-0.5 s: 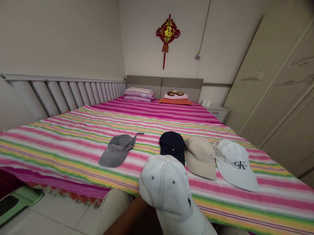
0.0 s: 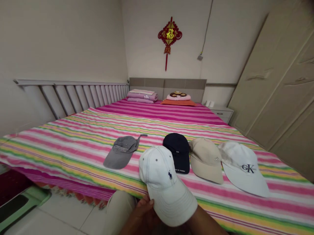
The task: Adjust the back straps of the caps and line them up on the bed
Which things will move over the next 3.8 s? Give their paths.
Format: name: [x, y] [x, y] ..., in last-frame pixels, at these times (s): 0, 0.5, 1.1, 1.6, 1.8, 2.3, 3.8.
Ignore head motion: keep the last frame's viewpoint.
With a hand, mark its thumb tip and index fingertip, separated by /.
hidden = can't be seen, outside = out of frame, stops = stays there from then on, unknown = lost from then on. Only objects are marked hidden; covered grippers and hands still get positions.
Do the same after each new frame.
white cap with polo logo: [163, 181] [149, 158] [151, 142] [150, 148] stops
gray baseball cap: [122, 151] [122, 151] [122, 151] [122, 151] [122, 151] [122, 151] [124, 171]
left hand: [155, 201]/[158, 193] [135, 163]/[137, 157] [144, 147]/[144, 143] [142, 153]/[143, 149] [140, 155]/[141, 152] [134, 157]/[135, 155] [114, 181]/[117, 174]

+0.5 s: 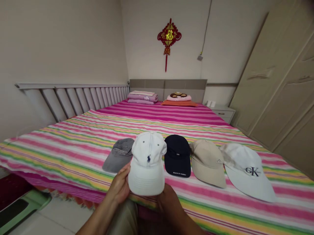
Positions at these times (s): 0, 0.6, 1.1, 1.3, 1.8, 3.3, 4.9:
white cap with polo logo: [148, 162] [150, 145] [150, 151] stops
gray baseball cap: [119, 155] [119, 155] [119, 155] [119, 155] [119, 155] [122, 176] outside
left hand: [134, 167]/[136, 160] [143, 150]/[144, 146] [142, 156]/[143, 152] [139, 158]/[141, 154] [134, 160]/[135, 158] [111, 187]/[114, 180] unknown
right hand: [155, 193]/[153, 186] [180, 202]/[173, 198] [180, 202]/[173, 199] [181, 203]/[173, 198] [181, 203]/[173, 198] [169, 205]/[163, 205] [233, 199]/[216, 201]

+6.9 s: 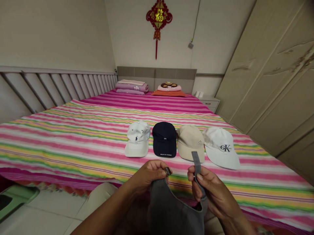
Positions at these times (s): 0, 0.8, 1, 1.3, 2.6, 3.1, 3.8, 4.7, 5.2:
gray baseball cap: [176, 210] [171, 210] [171, 210] [170, 211] [167, 213] [166, 214] [164, 212] [163, 213] [163, 216]
left hand: [166, 172]/[169, 172] [169, 176]/[169, 171] [169, 175]/[168, 170] [168, 173]/[167, 169] [167, 175]/[167, 172] [166, 178]/[167, 172] [163, 179]/[166, 175] [162, 182]/[163, 176] [163, 185]/[163, 179]
right hand: [198, 173]/[191, 169] [177, 170]/[177, 178] [176, 172]/[178, 180] [175, 172]/[175, 179] [171, 174]/[174, 182] [170, 179]/[172, 182] [172, 180]/[173, 177] [167, 180]/[171, 180] [167, 180]/[172, 179]

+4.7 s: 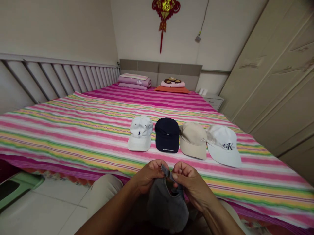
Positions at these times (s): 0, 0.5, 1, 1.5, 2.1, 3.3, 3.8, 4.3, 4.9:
left hand: [166, 175]/[167, 170] [168, 178]/[167, 172] [168, 177]/[169, 172] [169, 180]/[169, 172] [171, 178]/[169, 172] [171, 183]/[172, 180] [170, 181]/[171, 180] [169, 178]/[170, 178] [168, 177]/[167, 177]

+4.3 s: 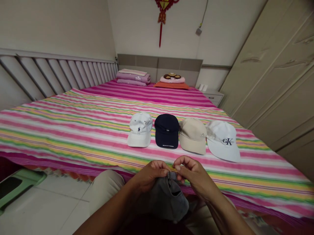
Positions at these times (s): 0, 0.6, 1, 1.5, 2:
left hand: [168, 173]/[170, 172] [168, 171]/[167, 171] [170, 172]/[169, 173] [168, 168]/[167, 169] [168, 166]/[168, 168]
right hand: [174, 166]/[176, 167] [173, 166]/[172, 169] [168, 173]/[175, 174] [170, 170]/[166, 167] [174, 166]/[171, 168]

